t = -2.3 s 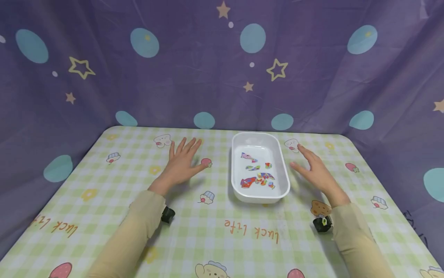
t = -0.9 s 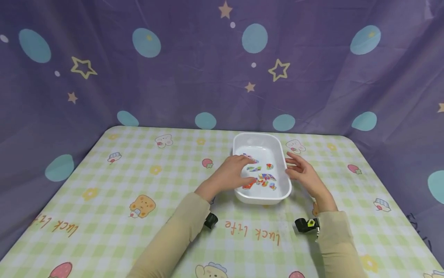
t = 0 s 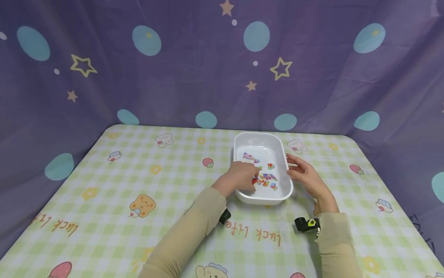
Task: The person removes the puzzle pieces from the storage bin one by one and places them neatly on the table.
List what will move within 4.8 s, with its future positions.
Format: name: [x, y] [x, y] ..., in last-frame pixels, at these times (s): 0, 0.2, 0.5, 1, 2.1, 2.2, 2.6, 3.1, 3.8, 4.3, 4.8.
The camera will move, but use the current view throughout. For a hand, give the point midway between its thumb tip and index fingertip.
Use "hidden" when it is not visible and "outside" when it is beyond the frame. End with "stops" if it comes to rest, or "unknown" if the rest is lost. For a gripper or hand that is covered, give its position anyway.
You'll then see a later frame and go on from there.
red and purple puzzle piece: [255, 181] [255, 181] [255, 182] [255, 180] [254, 167] [253, 166] [244, 161] [234, 155] [217, 152] [215, 150] [213, 150]
left hand: [249, 185] [247, 187] [248, 186] [247, 183] [252, 171] [250, 168] [243, 161] [233, 156] [216, 153] [213, 152] [211, 152]

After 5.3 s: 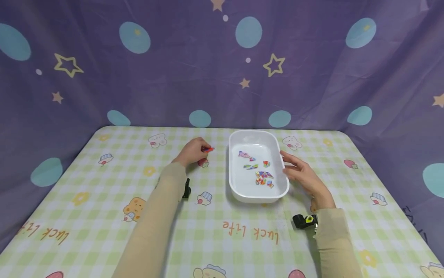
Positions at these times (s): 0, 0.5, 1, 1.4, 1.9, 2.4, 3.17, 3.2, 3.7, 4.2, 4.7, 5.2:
left hand: [204, 151] [204, 150] [205, 151] [211, 149] [227, 147] [247, 162] [261, 173] stops

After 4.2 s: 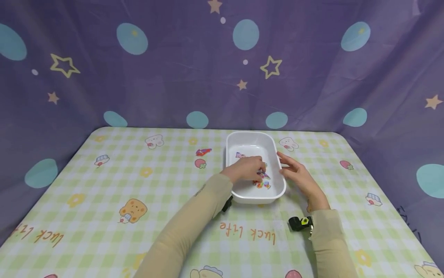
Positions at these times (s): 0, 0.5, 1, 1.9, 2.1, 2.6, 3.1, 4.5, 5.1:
purple patterned puzzle piece: [264, 175] [264, 175] [263, 174] [263, 175] [263, 174] [260, 169] [256, 165] [233, 158] [224, 154]
left hand: [259, 178] [257, 177] [257, 177] [256, 177] [257, 176] [255, 172] [250, 166] [230, 159] [220, 155]

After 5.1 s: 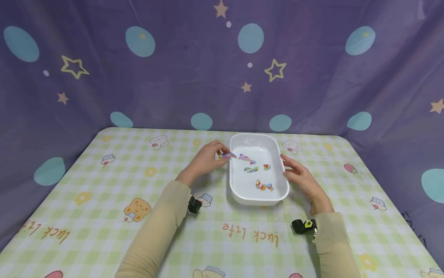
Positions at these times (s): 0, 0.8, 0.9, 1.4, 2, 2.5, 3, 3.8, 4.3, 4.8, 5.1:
purple patterned puzzle piece: [228, 155] [209, 150] [206, 150] [200, 150] [195, 150] [192, 152] stops
left hand: [224, 156] [204, 151] [203, 151] [195, 150] [189, 151] [187, 153] [186, 152] [184, 152] [189, 149] [203, 148] [212, 147]

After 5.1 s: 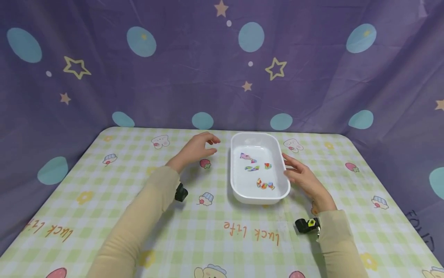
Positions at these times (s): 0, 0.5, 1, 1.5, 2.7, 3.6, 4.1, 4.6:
small orange multicolored puzzle piece: [262, 184] [262, 184] [262, 184] [262, 184] [262, 184] [261, 186] [261, 184] [258, 173]
left hand: [213, 146] [232, 150] [250, 164] [257, 173] [252, 184] [252, 187] [254, 184] [253, 175]

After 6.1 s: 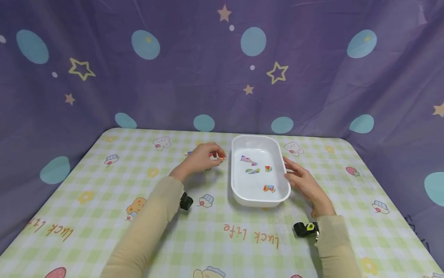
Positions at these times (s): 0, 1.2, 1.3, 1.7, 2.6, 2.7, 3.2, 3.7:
small orange multicolored puzzle piece: [221, 158] [178, 154] [178, 154] [179, 154] [179, 153] [179, 153] hidden hidden
left hand: [219, 159] [175, 154] [175, 154] [175, 154] [173, 152] [172, 153] [182, 149] [200, 151]

